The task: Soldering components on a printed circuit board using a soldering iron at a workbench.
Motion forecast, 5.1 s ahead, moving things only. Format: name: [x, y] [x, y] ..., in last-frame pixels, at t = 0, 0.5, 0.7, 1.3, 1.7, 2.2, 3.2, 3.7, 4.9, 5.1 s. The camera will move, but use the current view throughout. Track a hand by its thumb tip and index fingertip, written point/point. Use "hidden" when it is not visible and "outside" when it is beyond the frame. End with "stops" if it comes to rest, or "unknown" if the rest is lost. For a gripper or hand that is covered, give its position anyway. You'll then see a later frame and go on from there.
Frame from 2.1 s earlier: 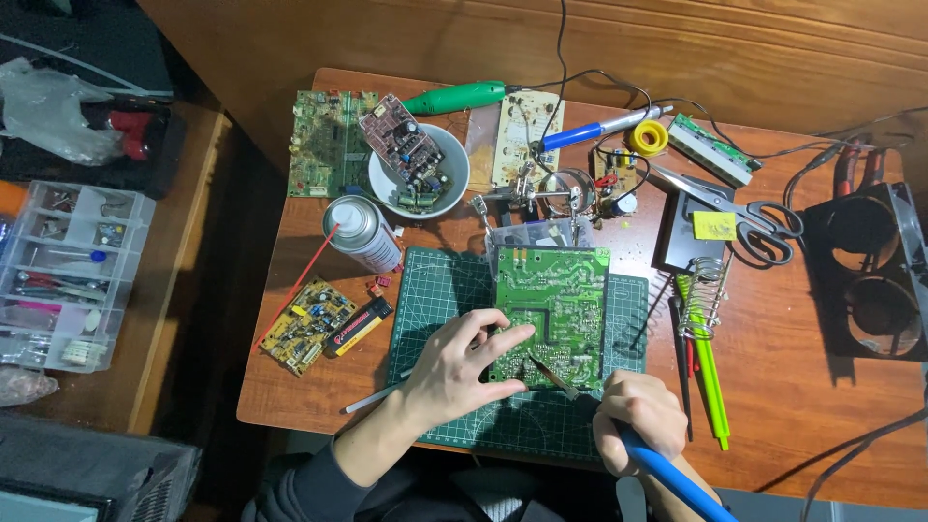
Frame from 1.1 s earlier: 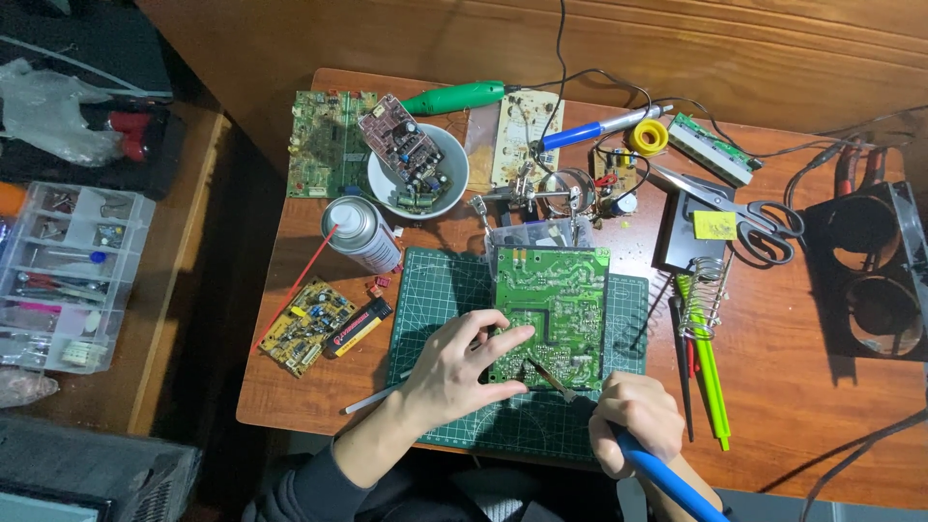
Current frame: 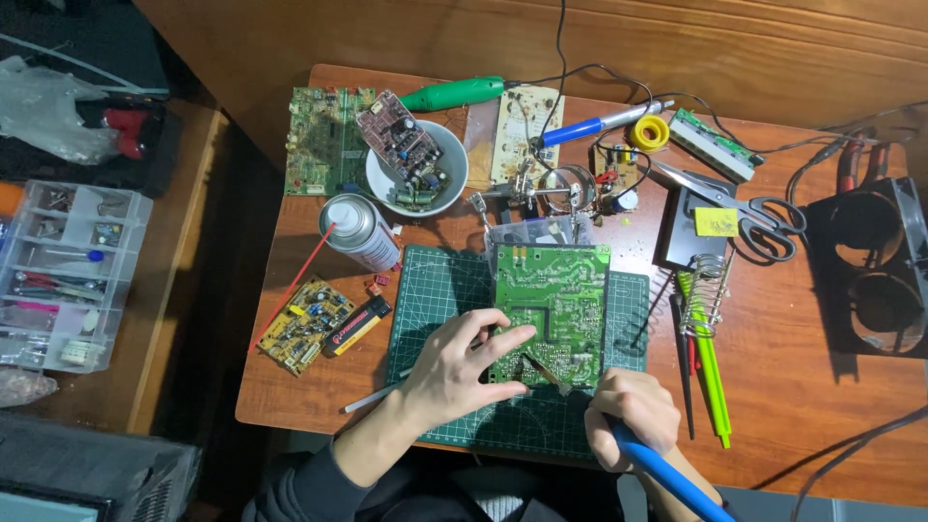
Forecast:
blue-handled soldering iron with black collar: [632, 448] [633, 449] [630, 448] [633, 447] [630, 446] [637, 448] [644, 480] [639, 471] [635, 455] [631, 453]
right hand: [590, 404]/[594, 418] [595, 409]/[596, 425] [588, 408]/[594, 421] [593, 410]/[595, 422] [590, 407]/[593, 419] [599, 409]/[600, 421] [624, 448]/[621, 450] [617, 441]/[614, 438] [614, 423]/[612, 430] [609, 424]/[609, 429]

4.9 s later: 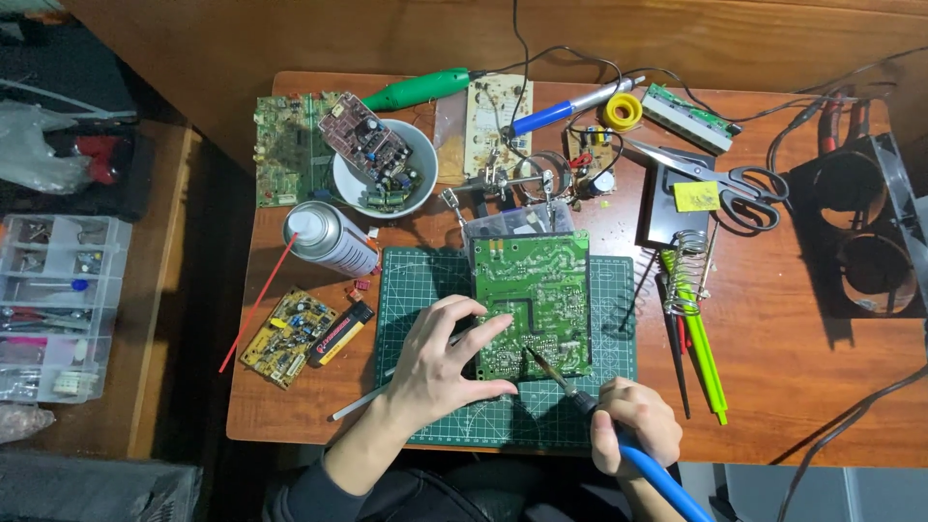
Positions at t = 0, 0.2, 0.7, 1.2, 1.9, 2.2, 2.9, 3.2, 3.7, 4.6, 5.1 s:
right hand: [600, 412]/[600, 419] [595, 413]/[597, 418] [596, 410]/[596, 417] [602, 413]/[599, 418] [600, 410]/[596, 412] [605, 411]/[603, 415] [599, 414]/[596, 417] [619, 416]/[616, 416] [612, 415]/[610, 421] stops

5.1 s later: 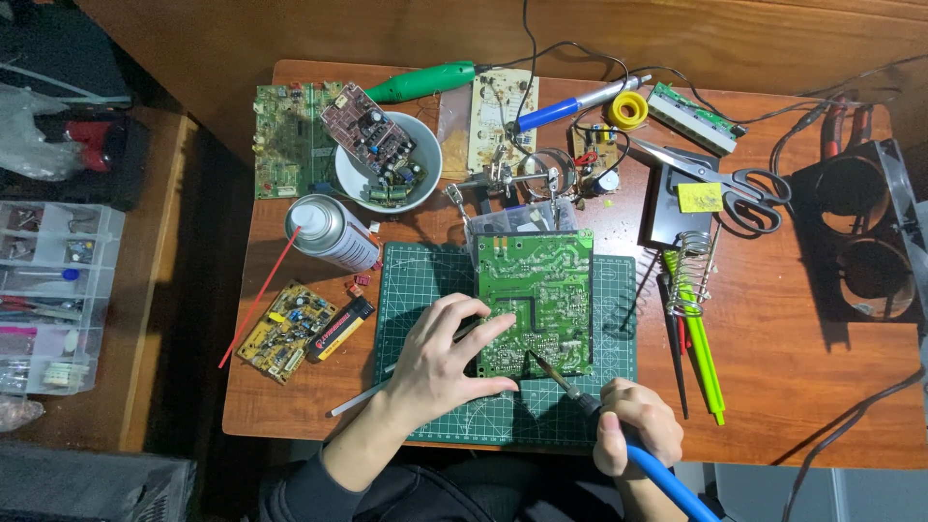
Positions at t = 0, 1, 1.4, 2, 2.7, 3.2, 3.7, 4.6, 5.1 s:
blue-handled soldering iron with black collar: [628, 445] [631, 446] [634, 448] [634, 447] [647, 434] [649, 433] [640, 440] [629, 444] [641, 447]
right hand: [608, 417]/[604, 422] [611, 417]/[608, 422] [615, 420]/[611, 426] [615, 417]/[614, 424] [627, 399]/[621, 408] [630, 399]/[624, 406] [620, 409]/[616, 412] [610, 417]/[608, 421] [624, 420]/[622, 425]

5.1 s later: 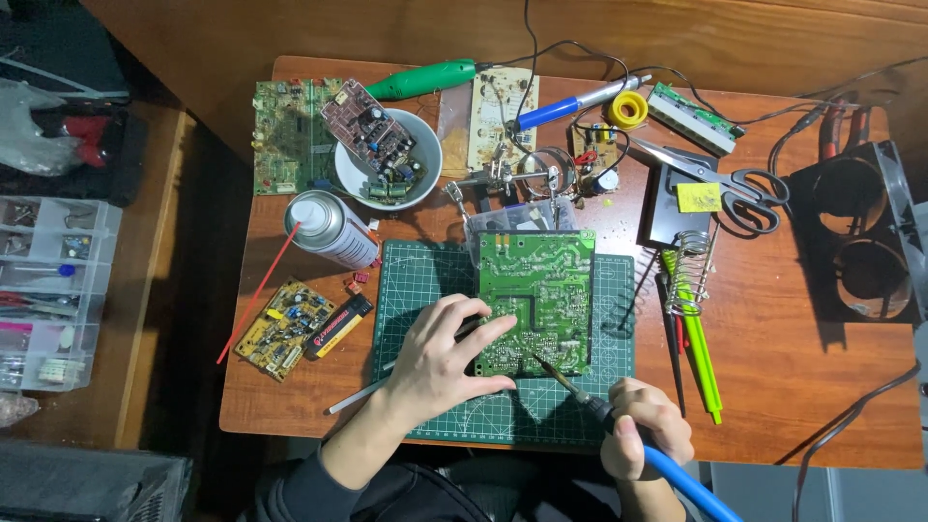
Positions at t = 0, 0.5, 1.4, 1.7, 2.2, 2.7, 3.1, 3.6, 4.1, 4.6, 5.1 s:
blue-handled soldering iron with black collar: [639, 445] [668, 460] [672, 467] [675, 464] [670, 454] [657, 453] [643, 452] stops
left hand: [513, 386]/[508, 318] [521, 375]/[511, 318] [527, 369]/[513, 319] [530, 379]/[508, 317] [522, 361]/[507, 318] [516, 374]/[502, 330] stops
right hand: [623, 418]/[621, 423] [652, 434]/[648, 436] [655, 437]/[651, 447] [658, 433]/[651, 441] [655, 423]/[649, 433] [644, 424]/[634, 430] [630, 425]/[619, 429] stops

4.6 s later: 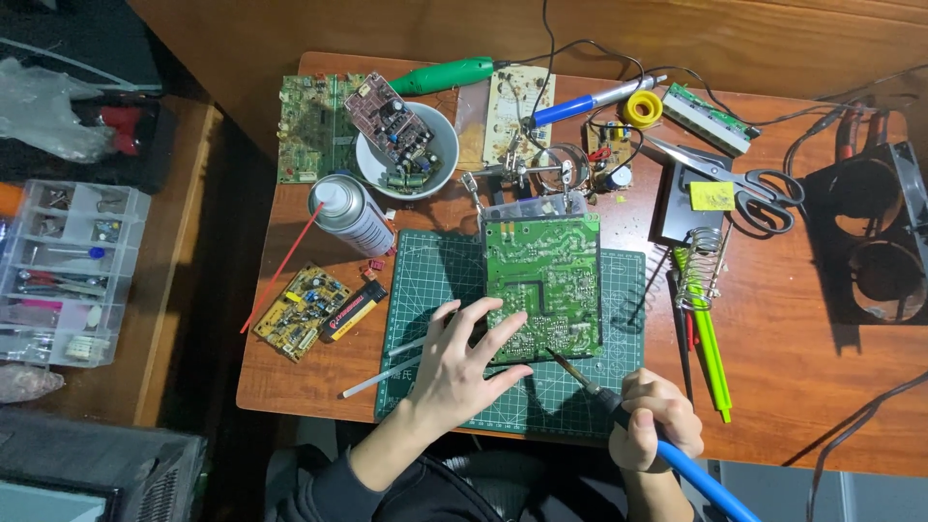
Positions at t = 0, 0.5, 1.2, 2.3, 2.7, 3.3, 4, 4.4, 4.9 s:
blue-handled soldering iron with black collar: [654, 441] [655, 441] [655, 442] [659, 441] [655, 439] [662, 444] [697, 448] [693, 444] [685, 417]
left hand: [531, 368]/[520, 316] [527, 365]/[515, 321] [515, 347]/[508, 320] [519, 349]/[512, 317] [518, 348]/[512, 319] [529, 363]/[504, 306] [525, 356]/[515, 309] [520, 348]/[523, 314] [524, 348]/[522, 312]
right hand: [641, 408]/[632, 414] [641, 409]/[633, 415] [642, 409]/[631, 414] [646, 407]/[637, 411] [640, 406]/[633, 416] [640, 408]/[631, 418] [681, 410]/[663, 412] [676, 411]/[662, 411] [658, 414]/[667, 381]

